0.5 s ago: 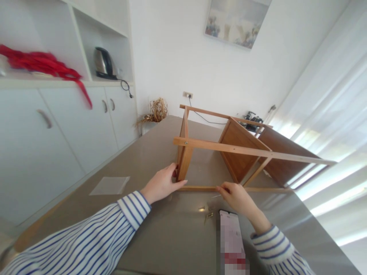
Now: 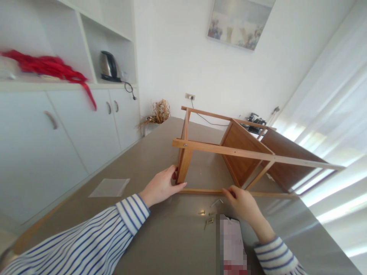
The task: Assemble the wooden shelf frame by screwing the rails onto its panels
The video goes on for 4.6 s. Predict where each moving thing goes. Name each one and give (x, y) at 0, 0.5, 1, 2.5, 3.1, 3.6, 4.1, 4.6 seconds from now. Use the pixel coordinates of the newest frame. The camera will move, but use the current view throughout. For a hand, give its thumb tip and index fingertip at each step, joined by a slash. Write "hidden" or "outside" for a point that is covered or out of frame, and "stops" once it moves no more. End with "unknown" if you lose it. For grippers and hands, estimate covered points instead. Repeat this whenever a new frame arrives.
left hand: (185, 184)/(179, 176) (184, 182)/(178, 174) (180, 190)/(176, 180) (174, 188)/(176, 187) (175, 188)/(179, 187) (179, 192)/(182, 193) (177, 181)/(181, 181) (176, 180)/(179, 180)
right hand: (226, 190)/(231, 199) (246, 177)/(249, 178) (245, 179)/(245, 183) (206, 215)/(205, 217) (207, 208)/(207, 212) (213, 194)/(210, 195) (219, 188)/(216, 186) (244, 186)/(243, 183)

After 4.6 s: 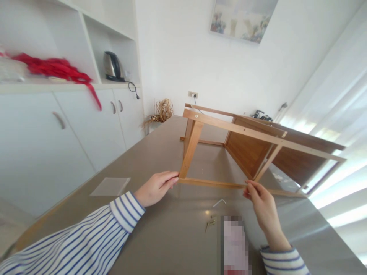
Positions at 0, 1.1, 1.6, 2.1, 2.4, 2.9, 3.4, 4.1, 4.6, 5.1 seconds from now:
wooden shelf frame: (250, 149) (251, 150) (252, 150) (252, 148) (252, 148) (252, 146) (251, 143) (249, 134) (247, 129) (243, 127)
left hand: (176, 180)/(180, 180) (176, 181)/(180, 180) (181, 184)/(185, 178) (185, 185)/(189, 176) (186, 183)/(189, 177) (187, 185)/(189, 178) (187, 178)/(188, 169) (192, 168)/(190, 160) (192, 162)/(191, 154) (192, 158)/(192, 151)
right hand: (248, 186)/(247, 183) (272, 191)/(271, 192) (275, 188)/(275, 189) (275, 185)/(276, 186) (277, 183)/(277, 185) (279, 184)/(280, 186) (276, 181)/(277, 183) (254, 179)/(252, 178) (202, 165)/(199, 161) (197, 160)/(194, 160)

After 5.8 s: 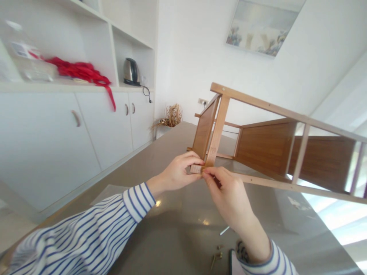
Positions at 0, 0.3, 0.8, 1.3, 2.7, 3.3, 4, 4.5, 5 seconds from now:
silver hex key: (225, 230) (225, 230) (225, 230) (225, 230) (225, 230) (224, 225) (211, 178) (207, 176) (208, 175)
right hand: (208, 176)/(203, 175) (207, 173)/(207, 175) (205, 174)/(205, 174) (208, 176)/(206, 173) (229, 205)/(226, 208) (235, 228)/(229, 229) (222, 189)/(218, 189) (217, 186)/(212, 185) (216, 186)/(213, 191)

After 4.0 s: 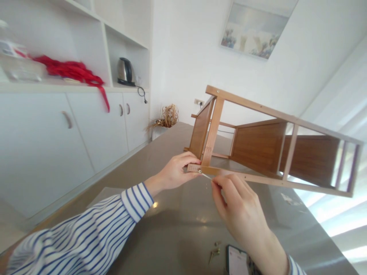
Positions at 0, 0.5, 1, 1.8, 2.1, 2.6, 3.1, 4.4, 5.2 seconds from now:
silver hex key: (207, 176) (201, 175) (200, 174) (195, 176) (196, 176) (194, 178) (195, 178) (193, 174) (195, 182)
right hand: (218, 187)/(214, 187) (214, 185)/(208, 184) (212, 185)/(210, 189) (204, 184)/(198, 176) (204, 184)/(204, 183) (208, 177)/(205, 173) (210, 183)/(207, 181) (204, 179)/(199, 176) (199, 189)/(195, 182)

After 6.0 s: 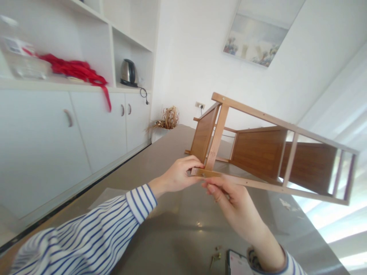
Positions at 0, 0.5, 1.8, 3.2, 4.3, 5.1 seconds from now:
right hand: (212, 188)/(205, 183) (210, 187)/(200, 178) (210, 186)/(201, 178) (211, 186)/(204, 175) (207, 183)/(217, 188) (206, 183)/(215, 193)

